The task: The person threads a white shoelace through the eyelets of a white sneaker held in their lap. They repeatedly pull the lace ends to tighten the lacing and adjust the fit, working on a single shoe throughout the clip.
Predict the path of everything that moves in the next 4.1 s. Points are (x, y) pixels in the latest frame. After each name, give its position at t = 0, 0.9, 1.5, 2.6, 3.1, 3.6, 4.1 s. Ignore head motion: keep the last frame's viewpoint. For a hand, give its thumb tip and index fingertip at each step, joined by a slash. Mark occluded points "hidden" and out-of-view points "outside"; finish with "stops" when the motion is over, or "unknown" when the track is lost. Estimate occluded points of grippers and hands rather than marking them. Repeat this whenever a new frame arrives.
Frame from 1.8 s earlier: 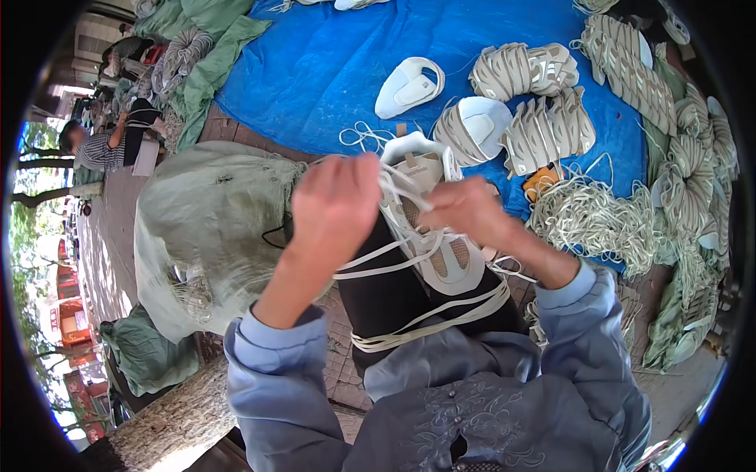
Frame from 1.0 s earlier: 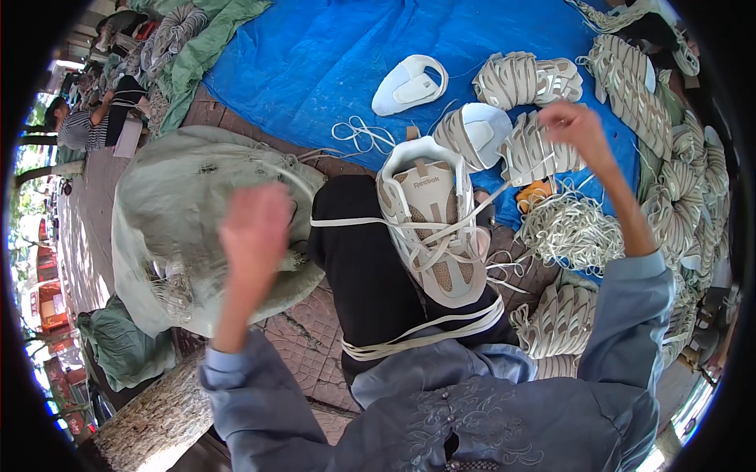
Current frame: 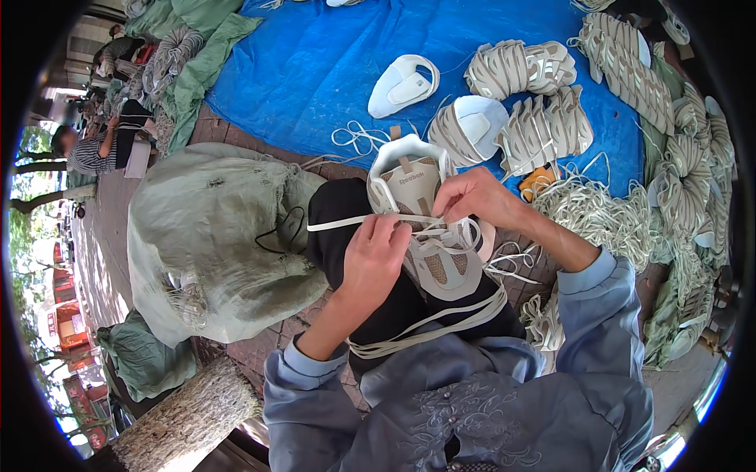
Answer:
left hand: (397, 236)/(405, 228) (398, 241)/(408, 229) (411, 224)/(407, 222) (291, 209)/(291, 202) (198, 289)/(207, 322) (224, 279)/(229, 282) (239, 272)/(245, 278)
right hand: (450, 223)/(440, 215) (485, 110)/(476, 110) (444, 250)/(450, 239) (456, 212)/(451, 208) (465, 186)/(467, 184) (517, 135)/(502, 126) (520, 92)/(510, 90)

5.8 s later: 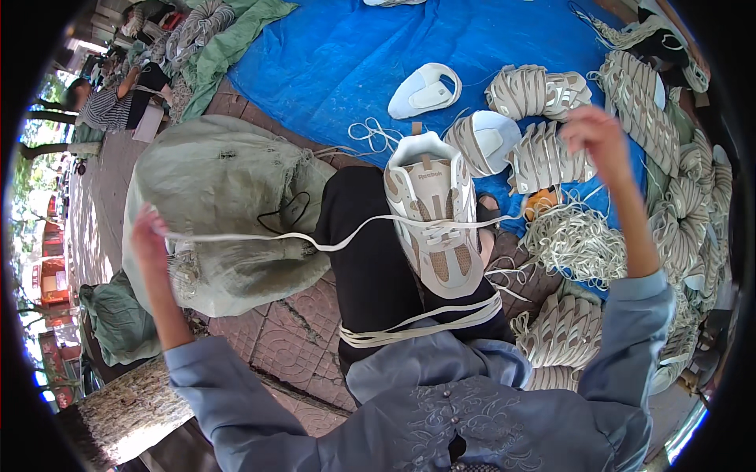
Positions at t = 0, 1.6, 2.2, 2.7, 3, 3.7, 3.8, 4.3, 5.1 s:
white shoelace: (441, 230) (429, 245) (445, 239) (430, 242) (426, 245) (440, 236) stops
left hand: (140, 228)/(142, 216) (406, 243)/(396, 241) (426, 224)/(427, 222) (391, 237)/(389, 237) (397, 236)/(388, 237) (433, 209)/(430, 206) (431, 215)/(429, 210) (435, 212)/(435, 210) (421, 236)/(419, 243)
right hand: (572, 128)/(565, 122) (448, 240)/(444, 231) (460, 226)/(459, 220) (461, 231)/(460, 225) (455, 234)/(455, 229) (461, 222)/(465, 219) (461, 217)/(465, 215) (460, 220)/(466, 218) (453, 226)/(454, 216)

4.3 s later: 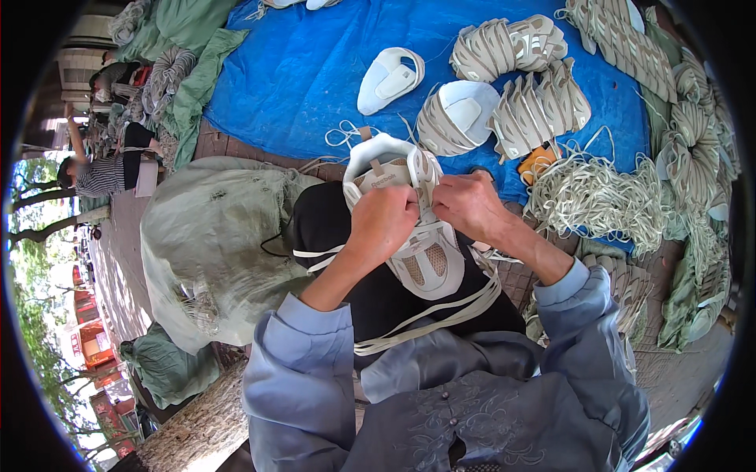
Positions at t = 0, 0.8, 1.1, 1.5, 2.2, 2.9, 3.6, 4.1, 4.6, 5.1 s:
white and beige sneaker: (421, 217) (410, 214) (384, 209) (381, 209) (397, 215) (399, 214) (400, 214) stops
white shoelace: (423, 230) (414, 229) (387, 229) (362, 213) (399, 225) (399, 224) (399, 228) (402, 223) (406, 219) (413, 223)
left hand: (410, 207)/(411, 204) (390, 238)/(392, 245) (359, 257)/(370, 255) (314, 224)/(328, 222) (201, 224)/(200, 220) (381, 256)/(376, 244) (338, 236)/(352, 218) (363, 238)/(369, 224) (389, 243)/(387, 232) (380, 221)/(379, 204)
right hand: (439, 209)/(444, 205) (433, 216)/(432, 206) (387, 260)/(382, 249) (398, 244)/(387, 226) (492, 58)/(490, 60) (423, 215)/(410, 212) (427, 202)/(417, 201) (462, 146)/(454, 142) (457, 126)/(455, 126) (445, 118)/(440, 114)

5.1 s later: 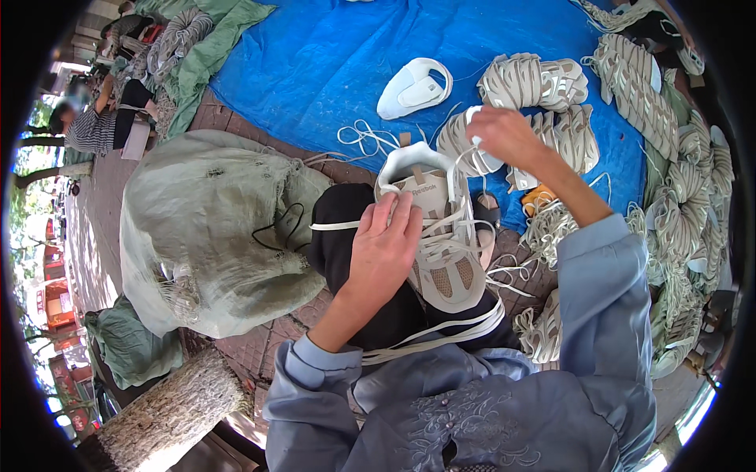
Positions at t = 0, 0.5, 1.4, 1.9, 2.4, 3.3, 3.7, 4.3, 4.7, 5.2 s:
white shoelace: (441, 238) (441, 238) (434, 237) (439, 238) (439, 233) (437, 238) (439, 242) (451, 230) (435, 237) (422, 249)
left hand: (411, 232)/(416, 215) (422, 220)/(421, 219) (277, 219)/(280, 220) (205, 186)/(213, 174) (243, 246)/(256, 271) (157, 222)/(161, 220) (125, 259)/(122, 259) (119, 273)/(121, 265) (342, 221)/(350, 213) (401, 243)/(400, 238)
right hand: (485, 142)/(482, 137) (480, 248)/(478, 241) (483, 207)/(474, 194) (596, 144)/(582, 125) (669, 136)/(660, 121) (685, 133)/(678, 119) (714, 144)/(709, 134) unknown

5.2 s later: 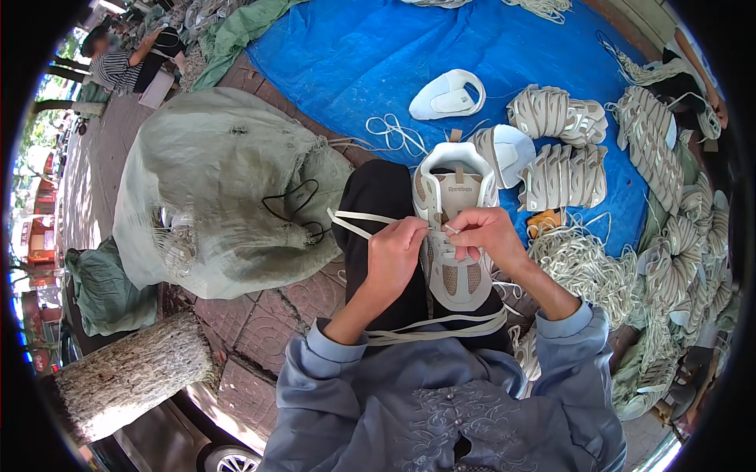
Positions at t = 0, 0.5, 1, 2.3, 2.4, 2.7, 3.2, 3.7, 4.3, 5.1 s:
white and beige sneaker: (455, 224) (456, 225) (450, 223) (461, 228) (460, 229) (463, 229) (457, 231) (457, 230) (471, 223) (456, 220)
white shoelace: (442, 238) (441, 241) (433, 255) (457, 242) (456, 243) (455, 244) (450, 241) (450, 245) (459, 225) (459, 227)
left hand: (422, 229)/(423, 225) (423, 234)/(427, 225) (414, 248)/(411, 242) (456, 214)/(460, 214) (462, 215)/(462, 215) (465, 214)/(465, 213) (459, 213)/(455, 216) (445, 219)/(436, 230) (380, 200)/(390, 196) (376, 189)/(386, 175)
right hand: (452, 237)/(448, 236) (450, 240)/(446, 238) (438, 263)/(438, 261) (482, 221)/(482, 218) (480, 222)/(483, 220) (480, 219)/(484, 218) (477, 223)/(479, 217) (475, 223)/(477, 220) (482, 206)/(475, 209) (571, 162)/(573, 152)

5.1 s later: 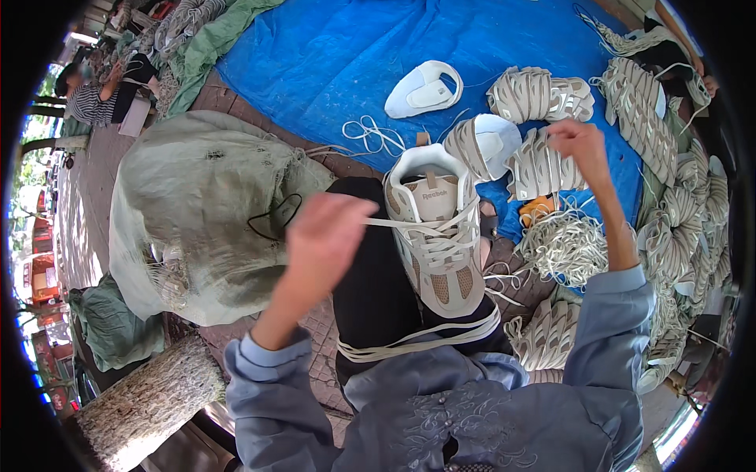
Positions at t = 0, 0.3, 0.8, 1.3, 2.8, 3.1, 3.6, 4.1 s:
left hand: (348, 211)/(356, 197) (410, 236)/(425, 228) (405, 242)/(409, 239) (406, 239)/(404, 236) (415, 221)/(412, 217) (390, 228)/(392, 226) (353, 175)/(359, 174) (376, 193)/(375, 191)
right hand: (557, 150)/(557, 139) (462, 225)/(455, 216) (458, 222)/(451, 218) (483, 202)/(483, 198) (470, 245)/(472, 242) (469, 228)/(472, 223) (474, 221)/(471, 209) (454, 249)/(457, 244)

